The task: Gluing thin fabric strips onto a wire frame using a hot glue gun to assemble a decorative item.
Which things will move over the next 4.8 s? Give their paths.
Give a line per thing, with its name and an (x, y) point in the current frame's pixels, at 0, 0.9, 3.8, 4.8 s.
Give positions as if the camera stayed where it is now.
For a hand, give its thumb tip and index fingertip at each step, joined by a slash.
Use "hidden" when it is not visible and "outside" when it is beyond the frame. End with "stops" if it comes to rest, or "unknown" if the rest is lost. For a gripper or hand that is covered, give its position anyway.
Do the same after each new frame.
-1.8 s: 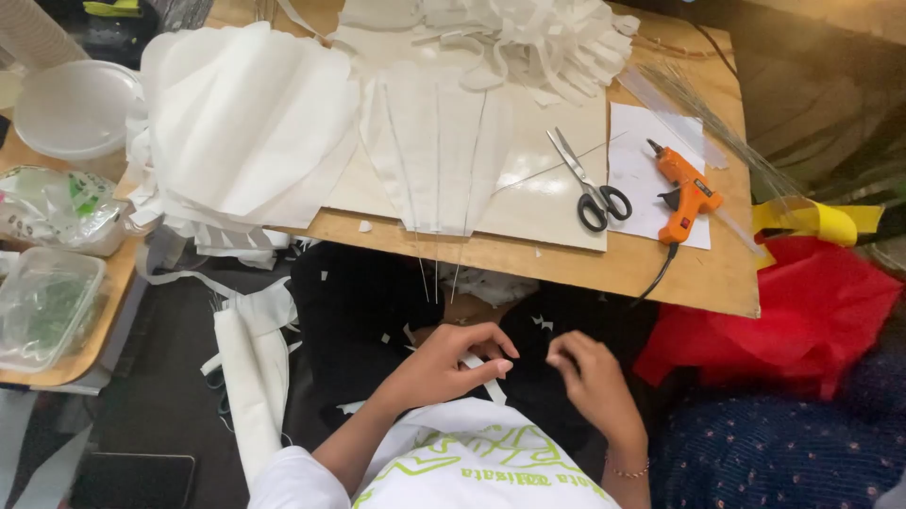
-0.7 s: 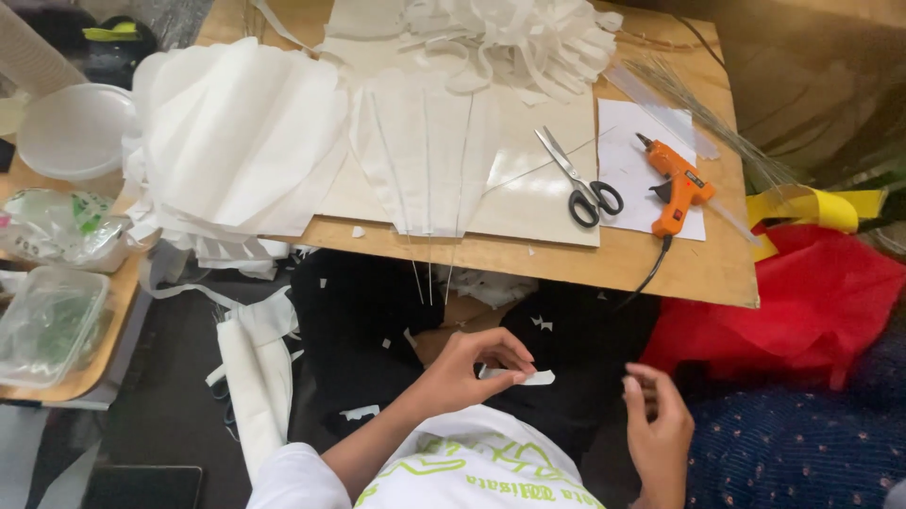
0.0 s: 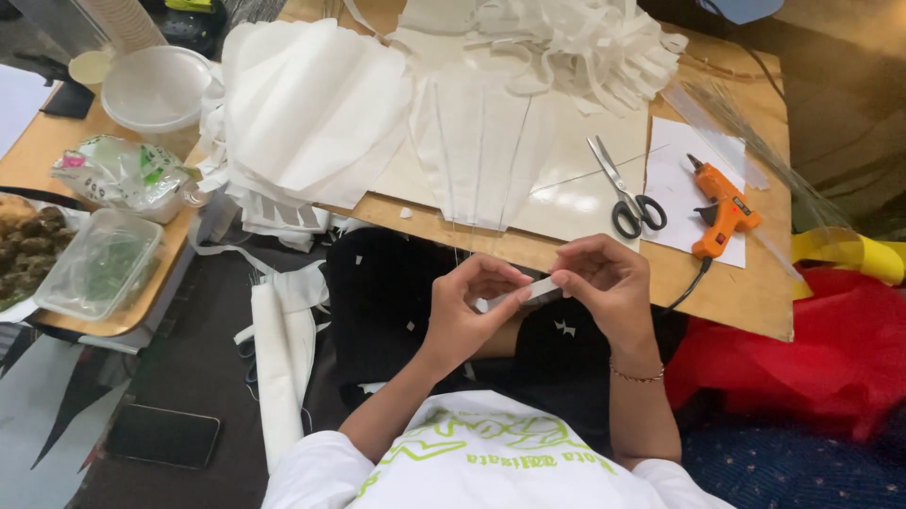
orange hot glue gun: (723, 206) (727, 209) outside (763, 227)
long white fabric strip: (521, 294) (477, 248) (464, 182) (464, 182)
left hand: (533, 295)/(520, 277) (519, 200)/(513, 177) (512, 160)/(526, 144) (559, 243)/(566, 228)
right hand: (550, 278)/(560, 250) (706, 226)/(723, 249) outside (746, 259)/(782, 249)

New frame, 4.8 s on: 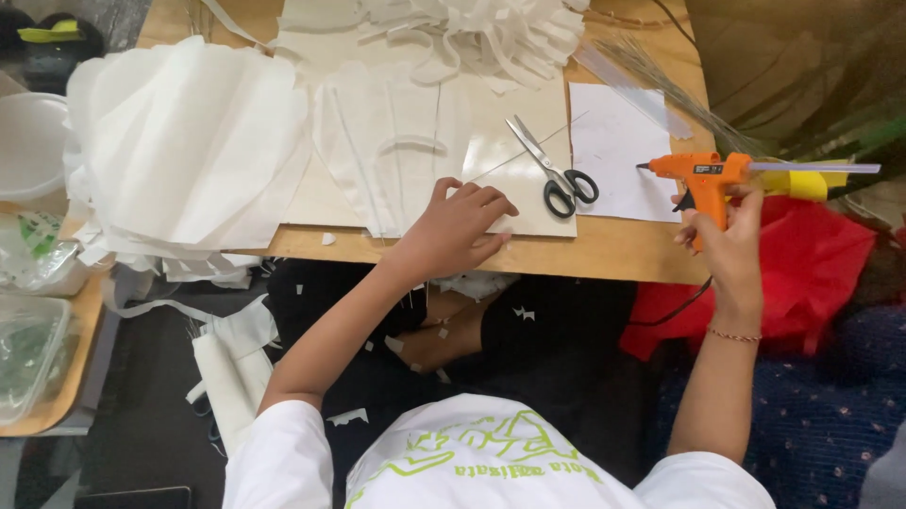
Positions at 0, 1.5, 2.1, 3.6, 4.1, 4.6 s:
orange hot glue gun: (704, 178) (874, 260) (876, 147) (870, 122) outside (891, 91)
left hand: (508, 235)/(512, 218) (509, 238)/(512, 223) (747, 130)/(752, 72) outside (634, 24)/(632, 0) outside
right hand: (693, 213)/(724, 198) (895, 222)/(875, 178) (824, 222)/(877, 163) (830, 147)/(873, 128) (881, 153)/outside (848, 135)/(863, 118)

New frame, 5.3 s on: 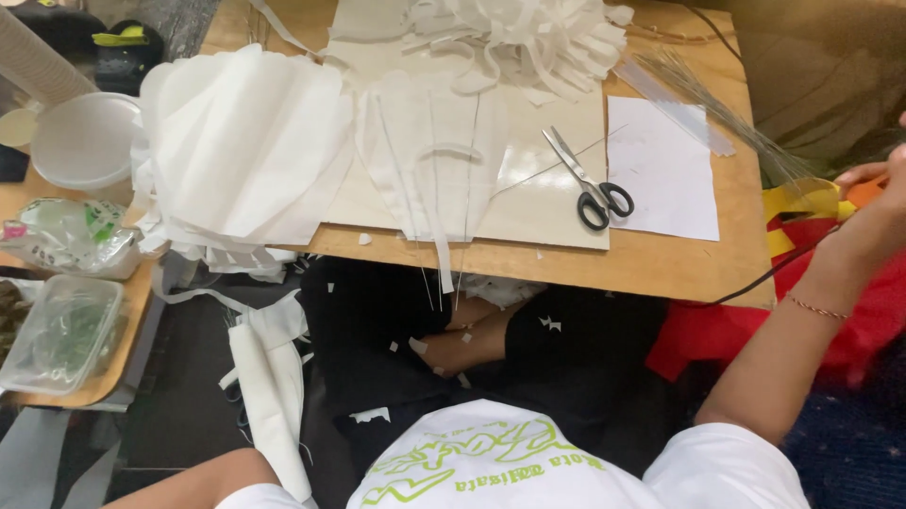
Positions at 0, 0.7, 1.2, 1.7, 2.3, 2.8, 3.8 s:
orange hot glue gun: (866, 192) (895, 84) (612, 68) (570, 66) (608, 52) (617, 64) (544, 73)
curled white fabric strip: hidden hidden (454, 58) (461, 67) outside outside hidden
left hand: (139, 116)/(140, 109) (286, 111)/(276, 74) (482, 126)/(478, 103) (469, 94)/(472, 92) outside outside (472, 139)/(475, 135)
right hand: (901, 150)/(878, 143) (845, 138)/(889, 84) (608, 109)/(629, 64) (574, 108)/(585, 68) (608, 96)/(620, 60) (615, 105)/(627, 63) (549, 113)/(558, 77)

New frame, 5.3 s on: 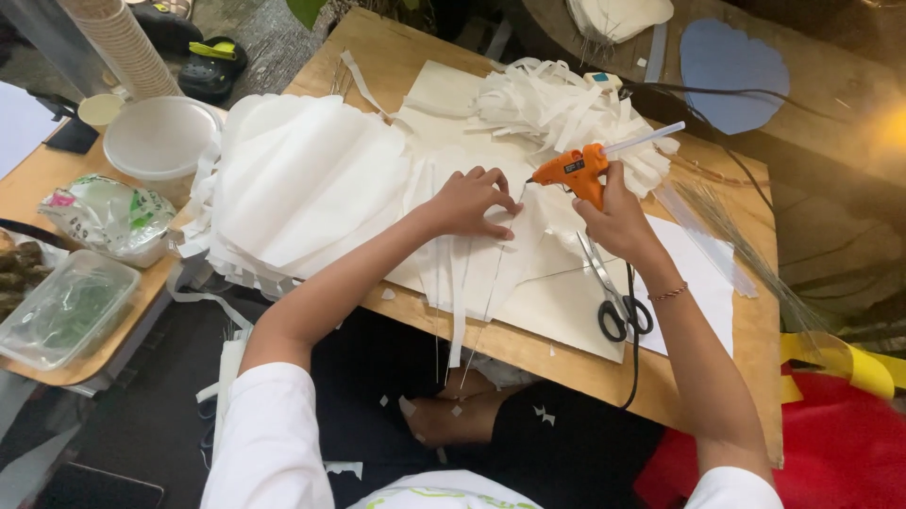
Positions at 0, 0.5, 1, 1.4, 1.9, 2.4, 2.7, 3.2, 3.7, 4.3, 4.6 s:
orange hot glue gun: (578, 170) (577, 170) (579, 173) (578, 171) (577, 175) (674, 190) (751, 301) (734, 355) (713, 368) stops
long white fabric strip: (459, 294) (459, 294) (459, 294) (459, 294) (459, 294) (459, 294) (459, 294) (453, 288) (456, 292) (584, 333) (601, 420)
left hand: (510, 237)/(512, 214) (510, 237)/(512, 214) (510, 237)/(512, 214) (510, 238)/(512, 214) (509, 236)/(512, 213) (508, 236)/(514, 208) (515, 218)/(512, 196) (480, 226)/(480, 214) (514, 231)/(511, 234) (568, 352)/(565, 336) (562, 415)/(565, 407)
right hand: (581, 204)/(595, 176) (580, 202)/(595, 173) (584, 202)/(597, 176) (580, 203)/(594, 175) (582, 206)/(595, 179) (669, 211)/(664, 193) (745, 314)/(739, 314) (725, 360)/(718, 384) (714, 347)/(732, 347) (600, 310)/(602, 317) (633, 434)/(645, 428)

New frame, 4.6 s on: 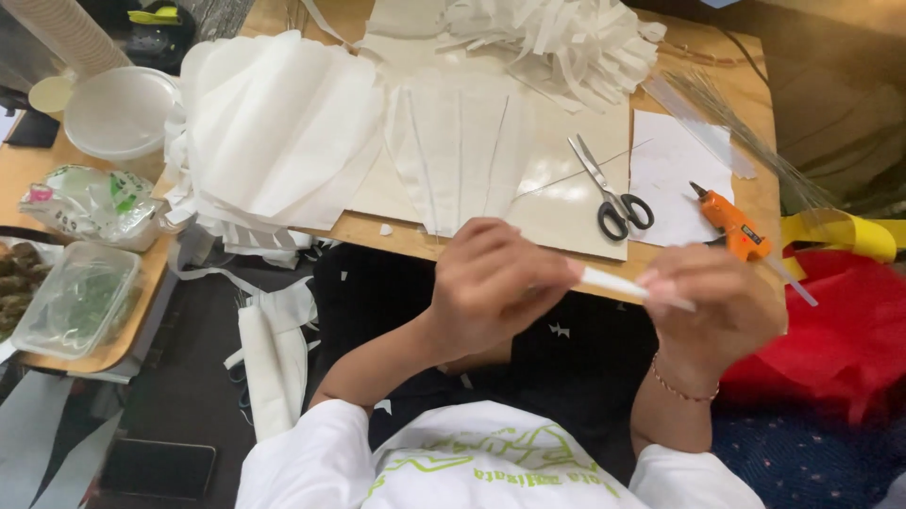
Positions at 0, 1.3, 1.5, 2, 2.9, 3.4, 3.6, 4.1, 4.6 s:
long white fabric strip: (613, 284) (572, 386) (560, 374) (544, 249) (464, 188) (469, 213) (491, 190) (508, 187) (508, 187)
left hand: (573, 280)/(575, 274) (485, 214)/(491, 183) (487, 213)/(491, 176) stops
right hand: (646, 293)/(657, 288) (630, 351)/(643, 340) (619, 333)/(630, 321) (585, 157)/(590, 157) (528, 164)/(532, 150) (503, 120)/(511, 104) (503, 117)/(508, 106) (520, 100)/(523, 92) (512, 96)/(517, 92)

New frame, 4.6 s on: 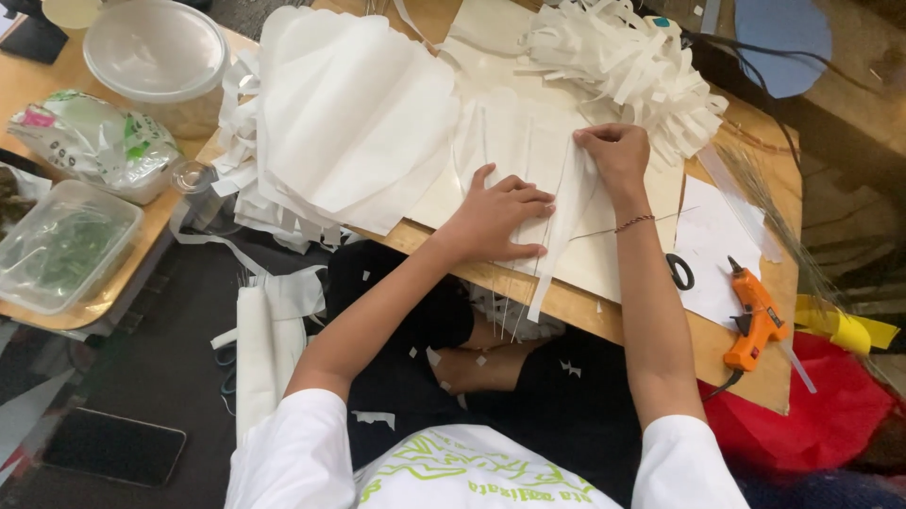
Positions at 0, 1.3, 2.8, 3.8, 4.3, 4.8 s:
left hand: (546, 250)/(551, 213) (548, 250)/(551, 215) (547, 251)/(550, 210) (539, 243)/(546, 211) (548, 227)/(552, 197) (544, 241)/(548, 210)
right hand: (576, 136)/(581, 133) (579, 138)/(594, 136) (540, 301)/(565, 286) (531, 271)/(548, 264) (531, 270)/(540, 261) (525, 276)/(536, 271)

